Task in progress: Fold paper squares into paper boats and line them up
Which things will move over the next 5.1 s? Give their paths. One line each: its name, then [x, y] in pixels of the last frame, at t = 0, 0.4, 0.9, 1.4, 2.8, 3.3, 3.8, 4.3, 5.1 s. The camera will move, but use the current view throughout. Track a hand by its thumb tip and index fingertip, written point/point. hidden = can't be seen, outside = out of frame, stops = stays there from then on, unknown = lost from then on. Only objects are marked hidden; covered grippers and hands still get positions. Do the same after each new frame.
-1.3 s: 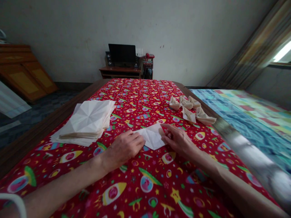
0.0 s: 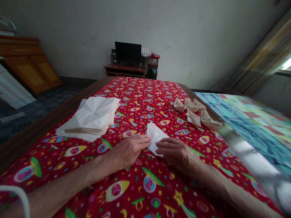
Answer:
left hand: [143, 147]/[154, 144] [142, 150]/[153, 147] [143, 151]/[155, 146] [141, 153]/[155, 146] [139, 153]/[156, 145] [136, 154]/[152, 150] [155, 140]/[160, 136] [154, 140]/[162, 125] [152, 135]/[155, 128]
right hand: [163, 155]/[156, 155] [159, 140]/[163, 147] [160, 140]/[163, 145] [160, 141]/[162, 144] [169, 160]/[160, 149] [173, 160]/[166, 151] [167, 143]/[171, 142] [170, 145]/[172, 142] [169, 139]/[172, 141]

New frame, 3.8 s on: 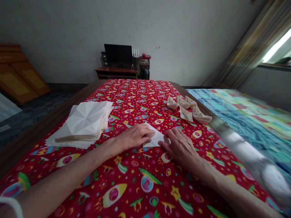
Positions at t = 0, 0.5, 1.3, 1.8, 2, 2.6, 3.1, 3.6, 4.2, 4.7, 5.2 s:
left hand: [150, 140]/[155, 135] [150, 139]/[157, 124] [147, 135]/[150, 128] [148, 134]/[147, 132] [145, 133]/[144, 133] [138, 134]/[138, 136] [135, 140]/[146, 136] [156, 153]/[160, 139] [141, 151]/[148, 140] [145, 136]/[142, 131] [145, 139]/[142, 136]
right hand: [163, 141]/[166, 140] [165, 143]/[167, 140] [164, 137]/[167, 139] [159, 135]/[160, 136] [161, 134]/[162, 137] [165, 138]/[163, 140] [167, 143]/[162, 142] [162, 148]/[156, 139] [168, 154]/[161, 140] [160, 137]/[162, 136] [161, 137]/[161, 130]

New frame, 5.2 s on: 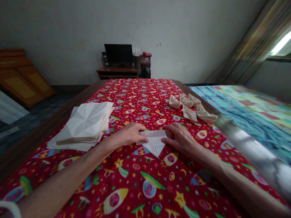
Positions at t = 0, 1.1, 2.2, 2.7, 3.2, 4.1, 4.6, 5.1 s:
folded white paper: [155, 141] [154, 137] [154, 135] [156, 134] [154, 133] [153, 136] [149, 134] [149, 132]
left hand: [146, 140]/[143, 137] [146, 143]/[145, 144] [143, 136]/[138, 140] [149, 144]/[161, 140] [159, 155]/[164, 141] [139, 150]/[145, 139] [134, 140]/[141, 133] [142, 141]/[139, 123]
right hand: [164, 138]/[163, 130] [166, 143]/[166, 146] [168, 137]/[173, 141] [168, 138]/[173, 142] [168, 137]/[172, 140] [169, 152]/[164, 147] [158, 145]/[155, 144] [159, 135]/[160, 139]

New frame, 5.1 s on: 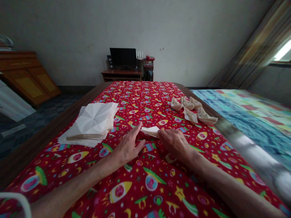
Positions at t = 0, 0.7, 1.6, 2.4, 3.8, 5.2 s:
folded white paper: [151, 131] [155, 127] [157, 136] [157, 138] stops
left hand: [144, 140]/[143, 123] [157, 134]/[161, 129] [152, 134]/[160, 128] [151, 133]/[157, 133] [152, 140]/[155, 137] [141, 141]/[153, 136]
right hand: [161, 135]/[162, 139] [161, 132]/[161, 129] [166, 136]/[165, 139] [163, 135]/[159, 133] [168, 144]/[159, 134] [165, 145]/[162, 147]

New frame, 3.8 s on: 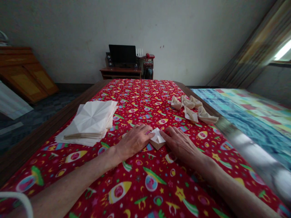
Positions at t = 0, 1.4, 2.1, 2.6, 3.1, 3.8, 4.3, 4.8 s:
left hand: [151, 139]/[154, 136] [140, 140]/[152, 135] [144, 137]/[149, 132] [146, 134]/[147, 137] [145, 134]/[146, 135] [144, 139]/[153, 136] [150, 134]/[149, 137] [150, 135]/[148, 137]
right hand: [168, 143]/[159, 133] [165, 144]/[162, 147] [165, 142]/[162, 146] [166, 142]/[163, 144] [165, 143]/[163, 145] [166, 144]/[164, 148] [164, 140]/[164, 144] [164, 136]/[165, 141]

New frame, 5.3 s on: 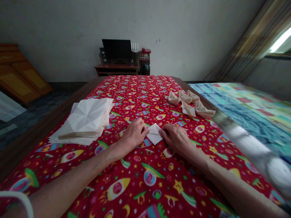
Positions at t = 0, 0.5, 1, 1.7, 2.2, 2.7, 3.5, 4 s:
folded white paper: [155, 134] [155, 133] [153, 134] [153, 134] [162, 129] [152, 133] [152, 134] [151, 135]
left hand: [148, 129]/[145, 133] [148, 130]/[144, 132] [147, 129]/[145, 128] [147, 128]/[144, 132] [154, 124]/[154, 122] [150, 132]/[151, 120] [143, 149]/[154, 148] [145, 142]/[148, 139]
right hand: [161, 131]/[164, 135] [161, 131]/[165, 134] [160, 136]/[152, 132] [159, 138]/[157, 140] [160, 126]/[161, 132] [160, 133]/[164, 137] [162, 135]/[160, 138] [160, 144]/[155, 143]

